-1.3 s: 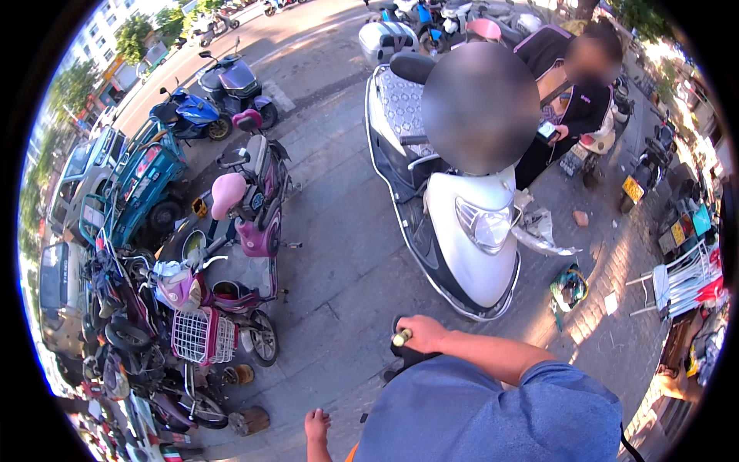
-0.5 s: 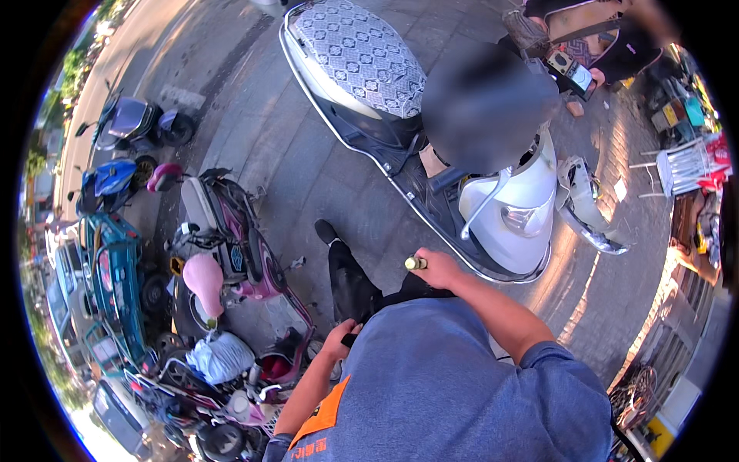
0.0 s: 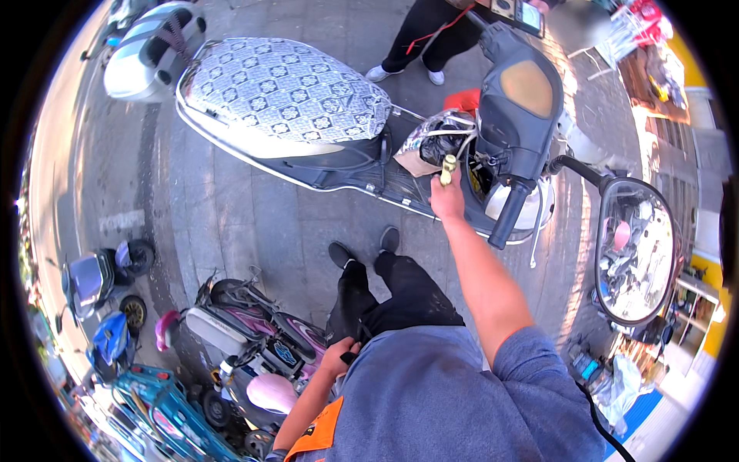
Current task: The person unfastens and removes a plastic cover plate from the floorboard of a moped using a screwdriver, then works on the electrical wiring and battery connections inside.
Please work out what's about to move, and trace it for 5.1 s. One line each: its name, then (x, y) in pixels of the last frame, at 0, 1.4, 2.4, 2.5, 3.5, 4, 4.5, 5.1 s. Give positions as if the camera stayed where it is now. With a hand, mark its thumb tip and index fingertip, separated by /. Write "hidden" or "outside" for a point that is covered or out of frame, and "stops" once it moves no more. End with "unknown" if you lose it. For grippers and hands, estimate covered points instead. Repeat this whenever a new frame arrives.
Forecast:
yellow-handled screwdriver: (447, 173) (368, 304) (408, 213) (407, 208) (398, 167) (417, 172) (413, 208) (402, 224)
black rear-view mirror: (382, 165) (382, 165) (382, 165) (382, 165) (386, 147) (392, 153) (383, 232) hidden
left hand: (359, 344)/(353, 348) (306, 296)/(296, 297) (339, 221)/(334, 223) (342, 216)/(338, 218) (386, 177)/(378, 166) (382, 179)/(383, 170) (357, 237)/(364, 235) (365, 202)/(364, 197)
right hand: (434, 181)/(452, 168) (369, 310)/(379, 307) (405, 223)/(409, 220) (407, 216)/(410, 213) (398, 175)/(402, 168) (420, 182)/(423, 175) (405, 212)/(407, 209) (380, 207)/(384, 205)

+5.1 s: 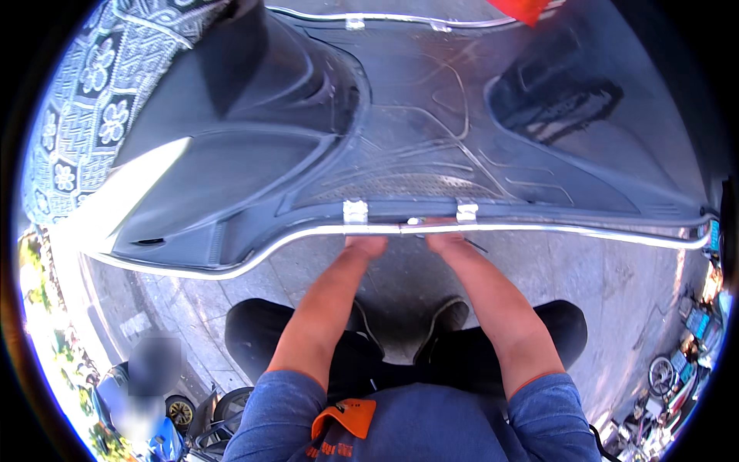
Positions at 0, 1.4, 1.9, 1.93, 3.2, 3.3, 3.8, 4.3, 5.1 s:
yellow-handled screwdriver: (468, 243) (482, 205) (555, 210) (558, 206) (552, 197) (550, 193) (585, 263) (598, 333) (603, 297)
dark rubber floor mat: (421, 121) (429, 97) (428, 77) (429, 75) (425, 102) stops
left hand: (387, 226)/(383, 215) (363, 126)/(362, 138) (334, 66)/(356, 65) (330, 69)/(354, 66) (498, 222)/(515, 175) (514, 212)/(538, 166) (521, 201)/(539, 161) (529, 193)/(549, 154) (540, 196)/(550, 153)
right hand: (418, 224)/(424, 217) (457, 204)/(457, 217) (545, 187)/(532, 197) (544, 185)/(533, 196) (534, 189)/(529, 196) (529, 189)/(528, 196) (568, 252)/(563, 239) (577, 340)/(598, 299) (594, 282)/(603, 267)

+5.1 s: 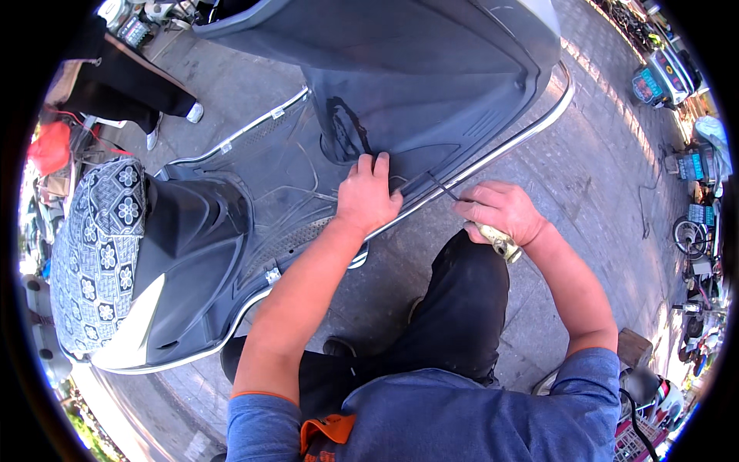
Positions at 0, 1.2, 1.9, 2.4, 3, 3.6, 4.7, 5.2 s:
yellow-handled screwdriver: (485, 231) (495, 239) (493, 235) (379, 273) (296, 171) (287, 197) (237, 110) (236, 116)
dark rubber floor mat: (286, 173) (287, 181) (294, 179) (278, 155) (289, 78) (274, 97) (328, 59) (324, 63)
left hand: (394, 192)/(381, 156) (385, 183)/(379, 167) (266, 264)/(245, 234) (225, 190)/(231, 174) (280, 221)/(257, 207) (284, 212)/(273, 208) (304, 213)/(288, 206) (304, 212)/(288, 207)
right hand: (471, 225)/(461, 209) (475, 228)/(472, 216) (475, 229)/(471, 212) (343, 279)/(333, 272) (275, 164)/(260, 156) (263, 194)/(257, 184) (227, 132)/(244, 120) (226, 138)/(243, 130)

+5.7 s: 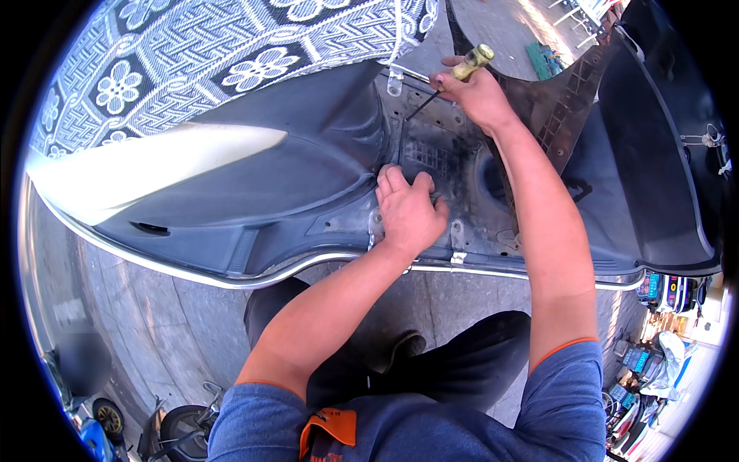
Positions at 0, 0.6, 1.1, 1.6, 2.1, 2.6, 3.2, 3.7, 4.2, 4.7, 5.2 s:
yellow-handled screwdriver: (463, 70) (466, 67) (460, 65) (464, 68) (462, 65) (463, 67) (462, 66) (462, 65) (470, 65) (487, 66) (566, 119)
dark rubber floor mat: (552, 115) (549, 114) (541, 113) (546, 115) (545, 113) (543, 112) (545, 115) (541, 110) (548, 111) (553, 116) (522, 153)
dark plastic cover plate: (427, 154) (427, 154) (427, 154) (427, 154) (427, 154) (427, 154) (427, 154) (427, 154) (428, 150) (435, 152) (447, 216)
left hand: (438, 201)/(428, 188) (439, 200)/(430, 189) (440, 199)/(429, 188) (441, 199)/(430, 188) (441, 199)/(430, 189) (440, 199)/(430, 189) (440, 199)/(430, 189) (438, 195)/(429, 187) (437, 186)/(428, 176) (438, 172)/(430, 165) (413, 224)/(416, 217)
right hand: (434, 71)/(438, 69) (444, 67)/(447, 59) (439, 74)/(446, 60) (442, 79)/(451, 60) (442, 68)/(448, 60) (436, 72)/(445, 59) (439, 71)/(447, 60) (440, 72)/(444, 63) (445, 69)/(449, 62) (457, 67)/(464, 61) (544, 107)/(536, 100)

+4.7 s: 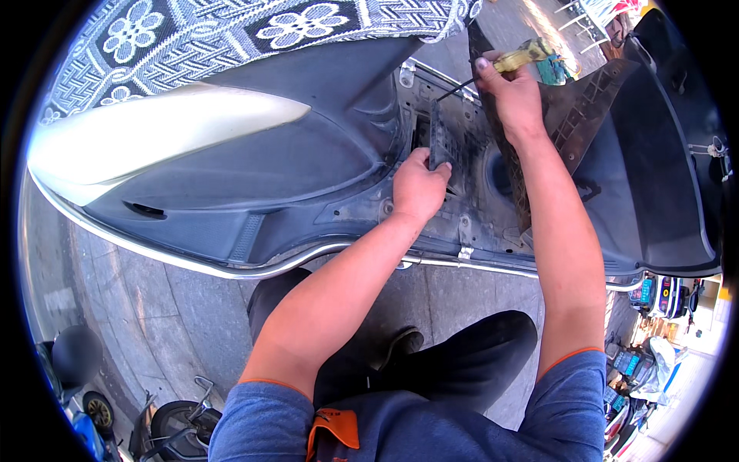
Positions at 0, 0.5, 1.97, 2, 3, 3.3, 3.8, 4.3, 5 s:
yellow-handled screwdriver: (505, 62) (582, 119) (537, 128) (534, 129) (525, 160) (528, 161) (527, 165) (516, 175) (520, 155)
dark rubber floor mat: (566, 115) (538, 149) (568, 129) (566, 128) (543, 117) (544, 118) (543, 117) (539, 118) (548, 115)
dark plastic cover plate: (445, 144) (467, 208) hidden hidden hidden hidden hidden hidden hidden
left hand: (449, 164)/(440, 157) (429, 213)/(430, 207) (461, 284)/(458, 275) (470, 272)/(468, 263) (503, 262)/(508, 225) (504, 263)/(509, 225) (498, 262)/(506, 238) (504, 260)/(505, 219) (502, 261)/(506, 236)
right hand: (475, 60)/(482, 56) (562, 105)/(553, 99) (530, 125)/(516, 118) (527, 128)/(511, 121) (561, 149)/(520, 158) (562, 150)/(522, 160) (563, 158)/(524, 161) (552, 164)/(507, 161) (549, 137)/(513, 136)

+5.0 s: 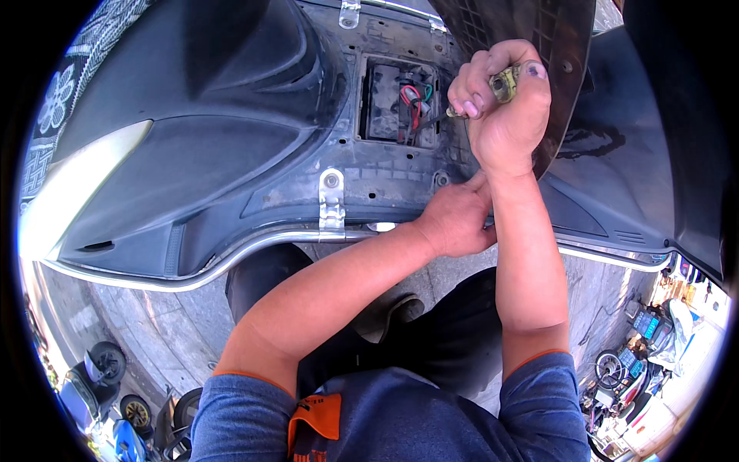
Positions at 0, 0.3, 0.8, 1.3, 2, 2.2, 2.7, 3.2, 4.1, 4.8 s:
yellow-handled screwdriver: (494, 90) (486, 85) (450, 29) (443, 31) (442, 25) (443, 25) outside hidden hidden hidden
dark rubber floor mat: (543, 40) (545, 38) (544, 48) (549, 42) (556, 42) (565, 40) (539, 53) (491, 34) (496, 47) (504, 51)
left hand: (498, 229)/(501, 196) (499, 229)/(500, 212) (498, 230)/(507, 202) (500, 225)/(497, 212) (500, 230)/(507, 202) (505, 224)/(514, 194) (496, 228)/(500, 199) (491, 219)/(498, 141) (497, 224)/(504, 144) (497, 225)/(506, 146)
right hand: (537, 59)/(482, 64) (530, 59)/(478, 63) outside outside/(440, 0) outside outside outside unknown

